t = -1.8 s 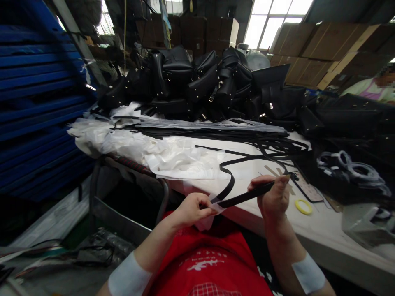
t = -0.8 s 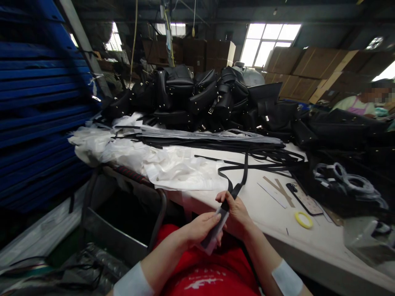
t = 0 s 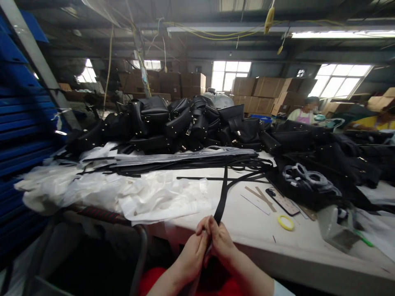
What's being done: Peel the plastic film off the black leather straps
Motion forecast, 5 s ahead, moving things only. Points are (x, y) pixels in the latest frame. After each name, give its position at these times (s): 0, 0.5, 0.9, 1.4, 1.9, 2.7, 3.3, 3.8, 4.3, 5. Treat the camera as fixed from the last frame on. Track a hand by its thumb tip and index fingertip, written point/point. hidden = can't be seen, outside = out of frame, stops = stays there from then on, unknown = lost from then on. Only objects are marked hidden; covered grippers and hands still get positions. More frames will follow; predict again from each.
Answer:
pair of black leather straps: (218, 215) (221, 224) (228, 224) (222, 222) (225, 221) (227, 224) (221, 225) (226, 227) (226, 225) (227, 221)
translucent plastic sleeve: (199, 271) (192, 279) (205, 265) (201, 264) (207, 258) (211, 255) (204, 259) (211, 255) (207, 256) (213, 256)
left hand: (211, 230)/(212, 252) (215, 232)/(213, 253) (220, 232)/(217, 252) (217, 224)/(221, 234) (219, 234)/(217, 248) (217, 237)/(219, 255) (210, 236)/(210, 252) (217, 233)/(217, 251) (215, 233)/(214, 253) (217, 236)/(220, 253)
right hand: (212, 213)/(208, 231) (234, 189)/(229, 204) (234, 198)/(225, 198) (220, 209)/(215, 222) (237, 188)/(234, 194) (235, 192)/(234, 197) (235, 183)/(235, 195) (244, 184)/(243, 186) (246, 177)/(246, 184) (239, 182)/(235, 192)

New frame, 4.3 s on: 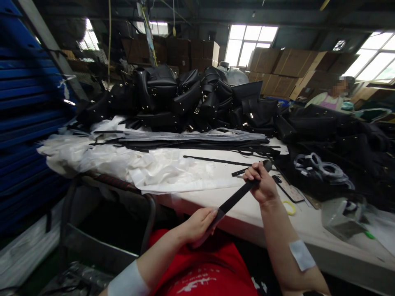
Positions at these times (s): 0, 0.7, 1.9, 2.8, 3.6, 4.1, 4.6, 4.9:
pair of black leather straps: (230, 204) (232, 200) hidden hidden (297, 139) (193, 151) (199, 130) (199, 130)
translucent plastic sleeve: (210, 227) (216, 228) hidden hidden (296, 143) (194, 153) (199, 130) (199, 130)
left hand: (219, 210)/(216, 225) (221, 212)/(222, 227) (268, 93)/(259, 131) (262, 83)/(255, 120) (202, 242)/(210, 229) (58, 146)/(57, 140) (159, 156)/(157, 144) (179, 181)/(180, 179)
right hand: (258, 160)/(256, 168) (249, 165)/(244, 174) (263, 66)/(241, 90) (280, 58)/(252, 75) unknown

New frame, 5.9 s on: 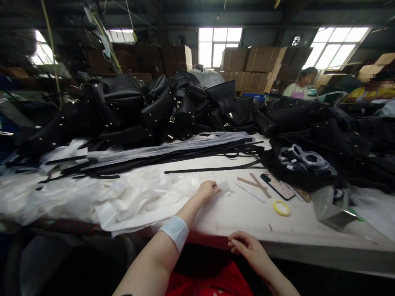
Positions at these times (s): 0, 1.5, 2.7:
translucent plastic sleeve: (221, 189) (171, 280) (187, 233)
left hand: (220, 190)/(217, 191) (190, 230)/(188, 234) (191, 224)/(191, 231)

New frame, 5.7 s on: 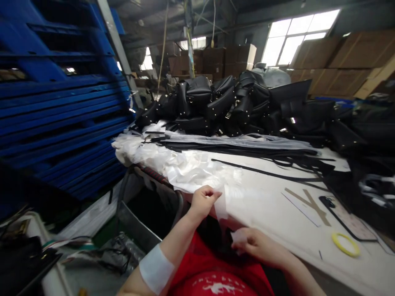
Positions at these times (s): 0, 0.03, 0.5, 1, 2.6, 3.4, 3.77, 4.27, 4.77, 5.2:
translucent plastic sleeve: (222, 212) (224, 213) (231, 217) (238, 215) (218, 196) (218, 209) (233, 214) (224, 205) (225, 208) (216, 193)
pair of black leather straps: hidden hidden hidden (275, 169) (269, 167) (273, 172) (267, 169) (260, 166) (249, 167) (265, 177)
left hand: (220, 192)/(216, 198) (221, 193)/(217, 200) (233, 204)/(231, 209) (242, 216)/(244, 206) (222, 194)/(225, 198) (238, 190)/(239, 194) (227, 216)/(235, 219) (225, 212)/(226, 216) (217, 216)/(223, 216) (213, 195)/(219, 199)
right hand: (235, 238)/(235, 245) (236, 234)/(234, 241) (229, 214)/(226, 215) (235, 208)/(232, 211) (278, 168)/(278, 168) (301, 167)/(307, 173) unknown

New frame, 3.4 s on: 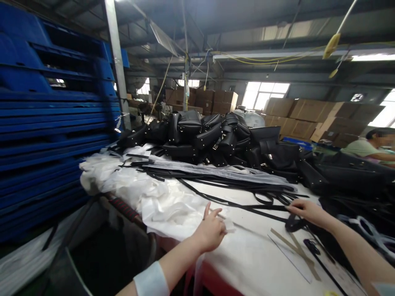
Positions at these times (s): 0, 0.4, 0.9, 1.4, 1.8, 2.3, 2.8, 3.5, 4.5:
translucent plastic sleeve: (201, 263) (219, 270) (208, 255) (209, 260) (200, 240) (175, 270) (186, 279) (198, 290) (196, 295)
pair of black leather straps: (259, 210) (253, 206) (247, 202) (236, 203) (252, 218) (245, 254) (248, 232) (254, 231) (239, 225)
left hand: (225, 234)/(226, 240) (212, 273)/(221, 279) (209, 266)/(210, 273) (199, 274)/(206, 273) (196, 244)/(203, 249) (194, 252)/(197, 260) unknown

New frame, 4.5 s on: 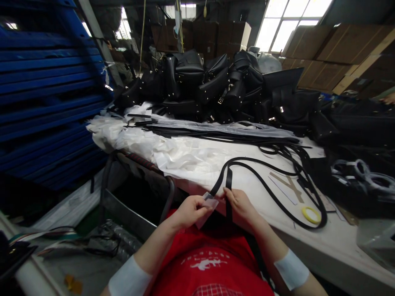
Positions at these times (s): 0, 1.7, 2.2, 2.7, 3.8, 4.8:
translucent plastic sleeve: (207, 209) (208, 212) hidden hidden (216, 214) (220, 206)
pair of black leather straps: (244, 163) (244, 162) (254, 164) (258, 167) (239, 179) (240, 173)
left hand: (213, 209)/(208, 217) (219, 198)/(215, 210) unknown

